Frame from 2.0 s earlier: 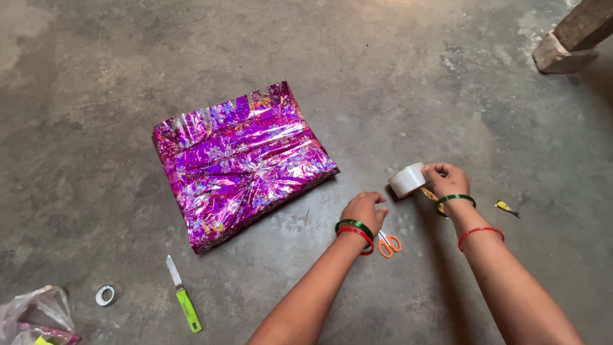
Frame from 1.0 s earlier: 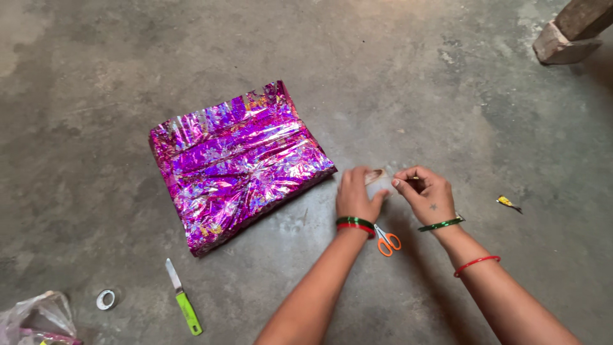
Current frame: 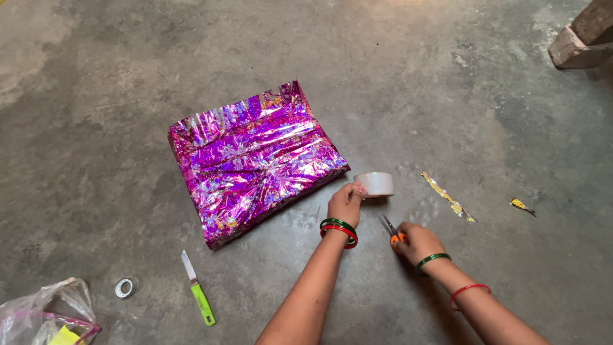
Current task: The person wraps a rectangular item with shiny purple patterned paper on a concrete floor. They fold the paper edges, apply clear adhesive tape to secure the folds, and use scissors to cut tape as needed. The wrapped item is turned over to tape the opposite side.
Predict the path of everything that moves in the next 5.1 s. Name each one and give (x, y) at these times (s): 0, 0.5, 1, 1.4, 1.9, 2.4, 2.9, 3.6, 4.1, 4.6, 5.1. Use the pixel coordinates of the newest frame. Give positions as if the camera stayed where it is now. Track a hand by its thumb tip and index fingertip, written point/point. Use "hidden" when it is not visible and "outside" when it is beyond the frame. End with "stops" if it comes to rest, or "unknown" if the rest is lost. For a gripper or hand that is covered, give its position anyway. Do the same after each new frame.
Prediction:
large roll of clear tape: (374, 185) (381, 185) (381, 183) (382, 186) (386, 188) (391, 185) (391, 183) (388, 182) (331, 128) stops
orange-handled scissors: (395, 235) (396, 226) (403, 227) (399, 231) (380, 211) (383, 208) (383, 210) (384, 204) (369, 223) (372, 237) (372, 237)
strip of clear tape: hidden hidden hidden hidden hidden hidden hidden hidden (343, 199) (310, 208) (280, 194)
left hand: (362, 189)/(362, 191) (360, 192)/(367, 195) (361, 190)/(367, 194) (361, 191)/(368, 195) (364, 198)/(367, 205) (366, 197)/(371, 204) (366, 197)/(369, 204) (364, 198)/(367, 204) (342, 196)/(345, 194) (309, 208)/(308, 198) (256, 189)/(259, 189)
right hand: (395, 243)/(401, 238) (394, 243)/(401, 234) (408, 233)/(413, 229) (396, 236)/(390, 231) (383, 210)/(369, 216) (391, 205)/(374, 217) (391, 208)/(376, 218) (386, 206)/(375, 209) (380, 229)/(373, 225) (307, 212)/(301, 200) (301, 190)/(298, 187)

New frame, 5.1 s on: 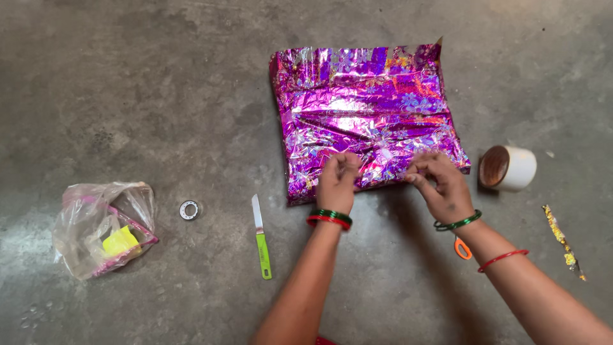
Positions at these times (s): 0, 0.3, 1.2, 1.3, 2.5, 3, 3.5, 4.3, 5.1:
strip of clear tape: (382, 172) (376, 165) (364, 157) (363, 157) (359, 152) hidden hidden hidden hidden
left hand: (356, 158)/(356, 159) (368, 163)/(353, 158) (358, 159)/(349, 156) (358, 159)/(349, 155) (358, 161)/(347, 156) (354, 158)/(350, 148) (400, 190)/(367, 146) (393, 194)/(361, 145) (399, 196)/(377, 146)
right hand: (410, 177)/(409, 173) (389, 166)/(389, 166) (370, 155)/(373, 154) (370, 156)/(373, 155) (362, 158)/(359, 146) (362, 190)/(363, 148) (375, 190)/(369, 147) (398, 190)/(424, 138) (409, 189)/(432, 136)

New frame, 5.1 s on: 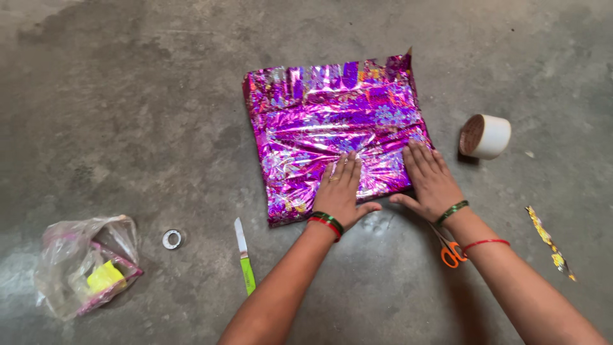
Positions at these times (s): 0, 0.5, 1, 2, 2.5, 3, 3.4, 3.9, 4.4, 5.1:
package wrapped in shiny purple paper: (338, 137) (338, 137) (338, 137) (346, 103) (333, 122) stops
large roll of clear tape: (485, 136) (485, 136) (485, 136) (485, 136) (493, 134) (442, 146) (421, 151) (363, 185) (350, 215) (362, 225)
left hand: (381, 207)/(356, 159) (326, 202)/(289, 163) (321, 202)/(287, 168) (350, 155)/(309, 130) (435, 188)/(418, 147) (434, 156)/(430, 146) (418, 173)/(421, 157) (353, 226)/(354, 204) (333, 257)/(341, 244) (327, 242)/(338, 225)
right hand: (390, 200)/(408, 146) (392, 204)/(407, 150) (375, 213)/(383, 160) (373, 201)/(370, 182) (499, 133)/(544, 119) (445, 176)/(468, 161) (433, 200)/(453, 161) (405, 211)/(405, 172) (381, 246)/(355, 207) (405, 252)/(378, 225)

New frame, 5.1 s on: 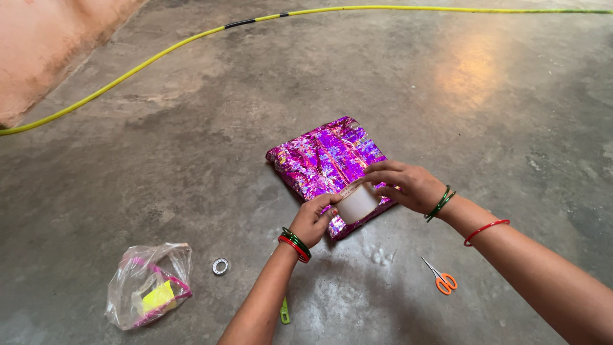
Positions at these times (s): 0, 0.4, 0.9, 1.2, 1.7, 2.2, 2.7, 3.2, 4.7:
large roll of clear tape: (355, 201) (363, 205) (365, 204) (367, 208) (362, 196) (364, 198) (364, 203) (371, 221) (429, 226)
left hand: (336, 209)/(342, 198) (341, 211)/(346, 200) (343, 210)/(349, 200) (344, 214)/(352, 204) (343, 213)/(351, 204) (346, 215)/(355, 206) (346, 216)/(353, 205) (359, 223)/(366, 213) (412, 230)/(411, 231)
right hand: (379, 192)/(365, 178) (382, 192)/(374, 180) (387, 193)/(377, 179) (386, 194)/(385, 188) (383, 191)/(374, 176) (385, 186)/(385, 182) (388, 187)/(385, 183) (392, 202)/(392, 197) (426, 245)/(424, 212)

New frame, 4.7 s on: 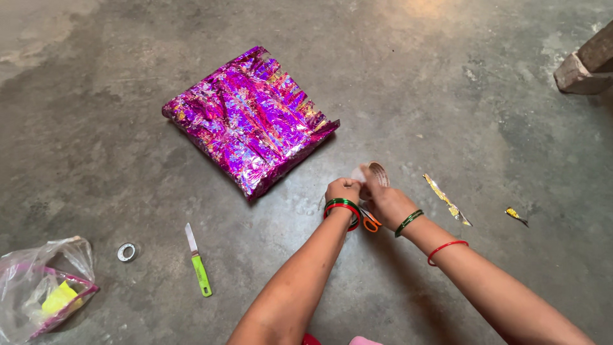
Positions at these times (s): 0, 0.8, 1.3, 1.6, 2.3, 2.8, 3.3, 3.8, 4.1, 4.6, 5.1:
large roll of clear tape: (372, 179) (373, 181) (378, 190) (370, 180) (375, 181) (382, 196) (387, 198) (385, 195) (384, 194) (381, 192) (385, 198)
orange-handled scissors: (368, 219) (379, 219) (389, 223) (395, 230) (381, 216) (380, 213) (376, 208) (373, 203) (371, 204) (373, 209) (376, 211)
left hand: (358, 183)/(357, 184) (354, 185)/(354, 189) (354, 186)/(358, 193) (356, 185)/(354, 191) (358, 196)/(360, 200) (363, 194)/(365, 197) (361, 195)/(366, 197) (357, 194)/(361, 195) (356, 194)/(360, 198) (351, 193)/(356, 197) (356, 197)/(361, 201)
right hand: (369, 201)/(364, 166) (388, 223)/(386, 219) (392, 232)/(392, 218) (394, 237)/(386, 225) (382, 217)/(368, 221) (383, 214)/(367, 218) (383, 204)/(363, 216) (382, 201)/(357, 210) (379, 201)/(356, 211) (383, 204)/(359, 219) (383, 207)/(364, 220)

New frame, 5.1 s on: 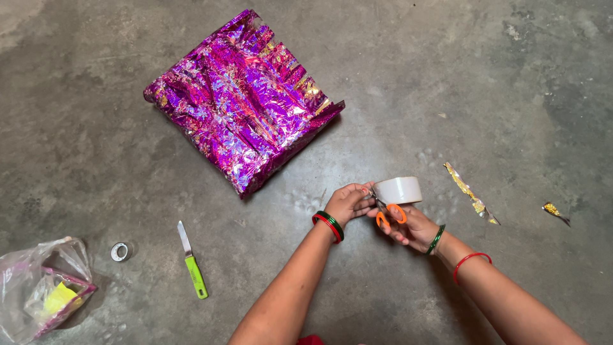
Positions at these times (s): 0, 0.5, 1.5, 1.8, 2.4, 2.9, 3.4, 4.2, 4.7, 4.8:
large roll of clear tape: (397, 191) (396, 192) (401, 192) (401, 189) (405, 195) (405, 194) (402, 193) (400, 183) (392, 168) (376, 166)
orange-handled scissors: (385, 210) (383, 212) (391, 211) (393, 212) (395, 211) (395, 213) (399, 216) (401, 204) (393, 199) (389, 199)
left hand: (364, 189)/(370, 193) (365, 191)/(370, 194) (369, 196)/(374, 195) (370, 196)/(374, 200) (375, 198)/(379, 198) (378, 202)/(381, 203) (380, 208)/(382, 209) (376, 195)/(378, 196) (362, 178)/(385, 188) (359, 179)/(387, 189)
right hand: (394, 205)/(373, 216) (390, 210)/(373, 220) (400, 203)/(381, 219) (399, 203)/(385, 220) (405, 202)/(385, 219) (405, 205)/(385, 221) (406, 209)/(387, 225) (411, 198)/(391, 214) (401, 196)/(384, 206) (397, 197)/(381, 208)

